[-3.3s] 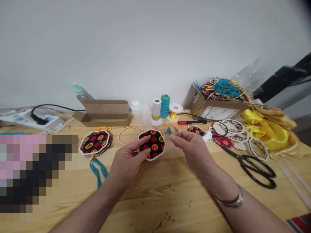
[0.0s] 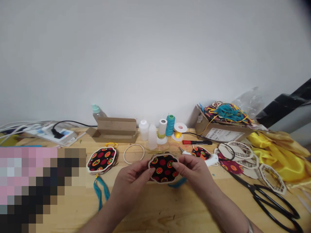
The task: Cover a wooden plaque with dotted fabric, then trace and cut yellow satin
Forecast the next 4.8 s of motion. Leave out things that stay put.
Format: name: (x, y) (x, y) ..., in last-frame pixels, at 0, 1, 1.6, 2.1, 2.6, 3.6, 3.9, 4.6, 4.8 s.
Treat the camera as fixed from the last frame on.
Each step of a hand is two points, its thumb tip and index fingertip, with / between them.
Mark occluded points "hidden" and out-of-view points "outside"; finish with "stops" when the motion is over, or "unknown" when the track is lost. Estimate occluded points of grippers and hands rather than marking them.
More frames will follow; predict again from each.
wooden plaque with black dotted fabric and teal tassel: (164, 168) (165, 169) (166, 170) (161, 165) stops
left hand: (156, 167)/(160, 159) (159, 167)/(149, 150) (163, 176)/(164, 162) (160, 172)/(159, 157) stops
right hand: (171, 164)/(174, 168) (170, 160)/(173, 168) (171, 161)/(175, 169) (171, 165)/(167, 152) (169, 177)/(166, 159) (167, 180)/(167, 167) (168, 178)/(164, 159) (167, 177)/(167, 171) (166, 177)/(166, 170)

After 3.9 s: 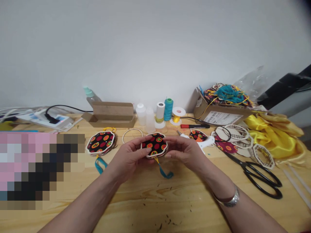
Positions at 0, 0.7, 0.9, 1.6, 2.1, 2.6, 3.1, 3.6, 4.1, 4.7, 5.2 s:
wooden plaque with black dotted fabric and teal tassel: (155, 145) (155, 146) (155, 146) (155, 144) (158, 149) (159, 148) (161, 151) (162, 151) (164, 149) (162, 152) (160, 157)
left hand: (154, 149)/(154, 137) (155, 149)/(155, 139) (155, 150)/(154, 139) (156, 151)/(153, 136) (158, 155)/(157, 140) (158, 155)/(158, 139) (159, 158)/(161, 141) (160, 157)/(158, 144) (152, 148)/(146, 135) (157, 152)/(155, 133) (160, 169)/(163, 140)
right hand: (164, 156)/(161, 140) (163, 155)/(163, 150) (163, 155)/(163, 150) (168, 141)/(164, 137) (168, 140)/(171, 147) (168, 141)/(169, 146) (168, 142)/(166, 146) (168, 141)/(171, 146) (169, 139)/(172, 145) (168, 142)/(171, 148) (165, 146)/(169, 152)

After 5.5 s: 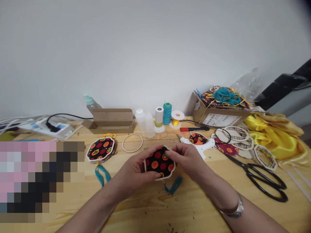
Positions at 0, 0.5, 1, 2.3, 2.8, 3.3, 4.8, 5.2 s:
wooden plaque with black dotted fabric and teal tassel: (160, 163) (159, 162) (157, 160) (152, 153) (155, 156) (158, 160) (164, 167) (163, 166)
left hand: (160, 175)/(162, 145) (159, 174)/(161, 144) (158, 170)/(160, 143) (157, 161)/(151, 135) (158, 162)/(155, 141) (160, 164)/(161, 144) (162, 175)/(169, 155) (163, 177)/(168, 153)
right hand: (165, 152)/(169, 158) (164, 151)/(166, 157) (172, 148)/(169, 148) (163, 186)/(175, 196) (169, 154)/(166, 158) (170, 153)/(168, 161) (168, 151)/(168, 159) (168, 149)/(164, 154)

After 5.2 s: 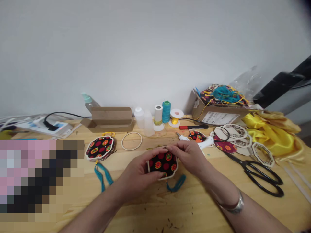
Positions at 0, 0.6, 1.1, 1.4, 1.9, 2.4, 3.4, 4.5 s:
wooden plaque with black dotted fabric and teal tassel: (162, 164) (165, 156) (166, 156) (163, 154) (160, 150) (160, 146) (78, 117) (97, 147)
left hand: (162, 174)/(167, 151) (162, 164)/(157, 139) (161, 164)/(160, 142) (159, 161)/(157, 140) (157, 158)/(154, 137) (154, 152)/(149, 140) (78, 131)/(72, 131) (93, 154)/(88, 151)
right hand: (167, 147)/(164, 152) (170, 141)/(169, 149) (169, 140)/(172, 150) (171, 137)/(175, 153) (165, 148)/(167, 154) (166, 145)/(169, 152) (161, 154)/(158, 150) (160, 154)/(157, 154)

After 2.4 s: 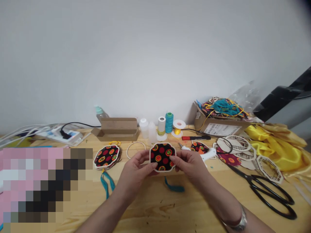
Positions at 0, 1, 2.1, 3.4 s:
wooden plaque with black dotted fabric and teal tassel: (163, 157) (94, 129) (106, 155) (104, 156)
left hand: (158, 162)/(153, 150) (92, 141)/(88, 141) (101, 163)/(97, 159) (162, 169)/(163, 154)
right hand: (169, 156)/(171, 162) (164, 164)/(161, 161) (163, 165)/(160, 165) (135, 215)/(131, 178)

